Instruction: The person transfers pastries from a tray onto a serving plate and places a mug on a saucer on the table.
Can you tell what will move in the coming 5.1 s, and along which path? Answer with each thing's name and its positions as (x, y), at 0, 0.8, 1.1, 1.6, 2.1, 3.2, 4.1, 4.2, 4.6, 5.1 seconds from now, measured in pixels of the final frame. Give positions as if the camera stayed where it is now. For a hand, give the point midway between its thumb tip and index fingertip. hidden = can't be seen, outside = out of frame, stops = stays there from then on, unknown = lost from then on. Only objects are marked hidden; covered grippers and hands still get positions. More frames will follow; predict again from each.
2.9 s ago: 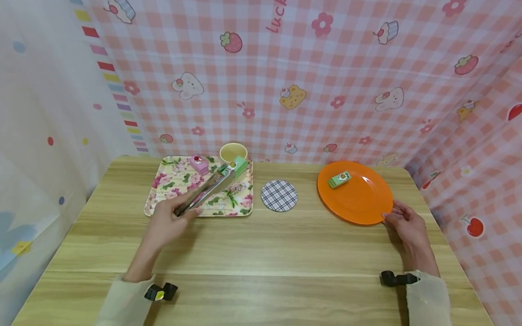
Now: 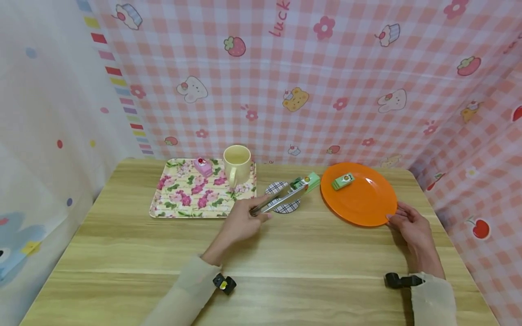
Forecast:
metal tongs: (280, 197) (302, 198) (308, 198) (317, 195) (325, 194) (342, 190) (346, 191) stops
green cake slice: (310, 182) (332, 185) (338, 185) (346, 185) (353, 184) (366, 182) (367, 183) (367, 183) (365, 185) (364, 186)
left hand: (271, 202) (291, 203) (297, 203) (305, 201) (312, 199) (330, 195) stops

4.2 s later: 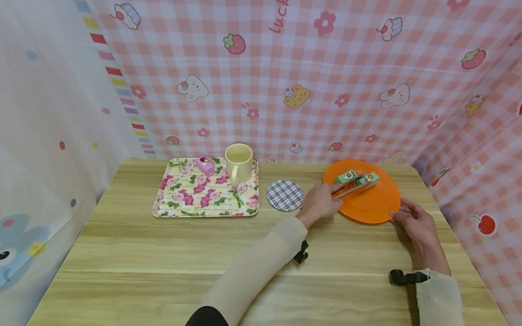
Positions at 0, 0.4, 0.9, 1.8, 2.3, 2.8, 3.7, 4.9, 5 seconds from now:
metal tongs: (349, 188) (349, 188) (350, 189) (349, 191) (346, 191) (340, 192) (317, 194) (278, 184) (275, 183)
left hand: (336, 191) (336, 192) (336, 192) (335, 194) (333, 195) (329, 197) (307, 198) (272, 189) (269, 188)

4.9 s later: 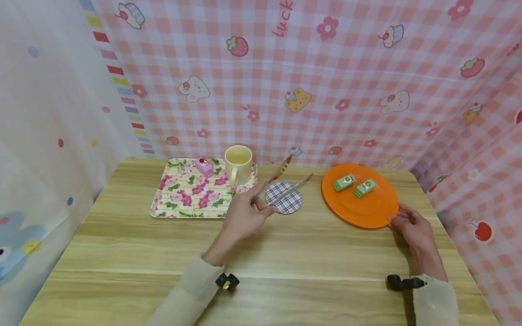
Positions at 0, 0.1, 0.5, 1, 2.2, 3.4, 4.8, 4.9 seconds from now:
metal tongs: (277, 187) (274, 186) (260, 181) (242, 176) (202, 171) (190, 177) stops
left hand: (271, 191) (269, 190) (256, 185) (238, 181) (203, 179) (191, 182) stops

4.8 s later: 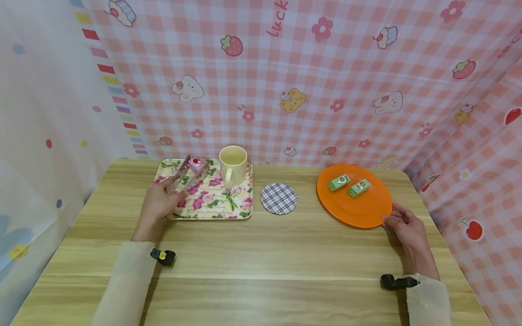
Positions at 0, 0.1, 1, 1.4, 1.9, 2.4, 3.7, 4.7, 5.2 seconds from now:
metal tongs: (184, 177) (184, 178) (182, 180) (183, 180) (185, 181) (186, 180) (194, 174) (214, 178) (227, 179)
pink cake slice: (197, 166) (197, 166) (195, 166) (195, 165) (198, 164) (199, 161) (212, 154) (235, 158) (246, 160)
left hand: (183, 183) (182, 183) (181, 185) (180, 186) (183, 187) (182, 186) (192, 182) (212, 183) (224, 184)

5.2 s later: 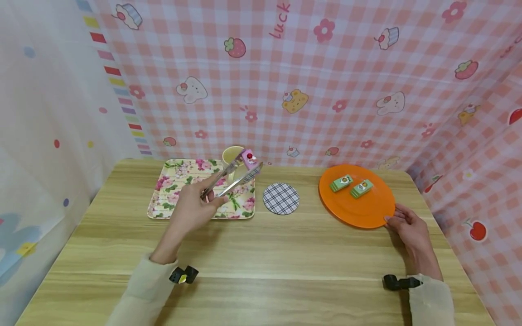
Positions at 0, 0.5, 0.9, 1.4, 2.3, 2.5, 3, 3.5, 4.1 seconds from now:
metal tongs: (230, 178) (245, 182) (255, 186) (268, 187) (290, 192) (297, 195) (315, 198) (325, 201) (335, 201)
pink cake slice: (249, 160) (265, 165) (274, 168) (286, 172) (309, 180) (315, 182) (333, 190) (341, 195) (350, 198)
left hand: (227, 184) (240, 187) (247, 189) (259, 191) (280, 196) (287, 198) (303, 202) (311, 206) (321, 207)

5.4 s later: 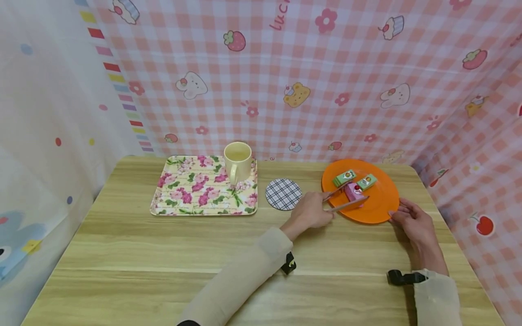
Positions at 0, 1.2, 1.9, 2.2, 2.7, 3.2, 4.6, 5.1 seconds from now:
metal tongs: (343, 199) (341, 199) (330, 199) (323, 200) (312, 196) (288, 191) (226, 185) (205, 191)
left hand: (329, 203) (328, 202) (318, 203) (312, 204) (301, 202) (280, 196) (225, 192) (206, 197)

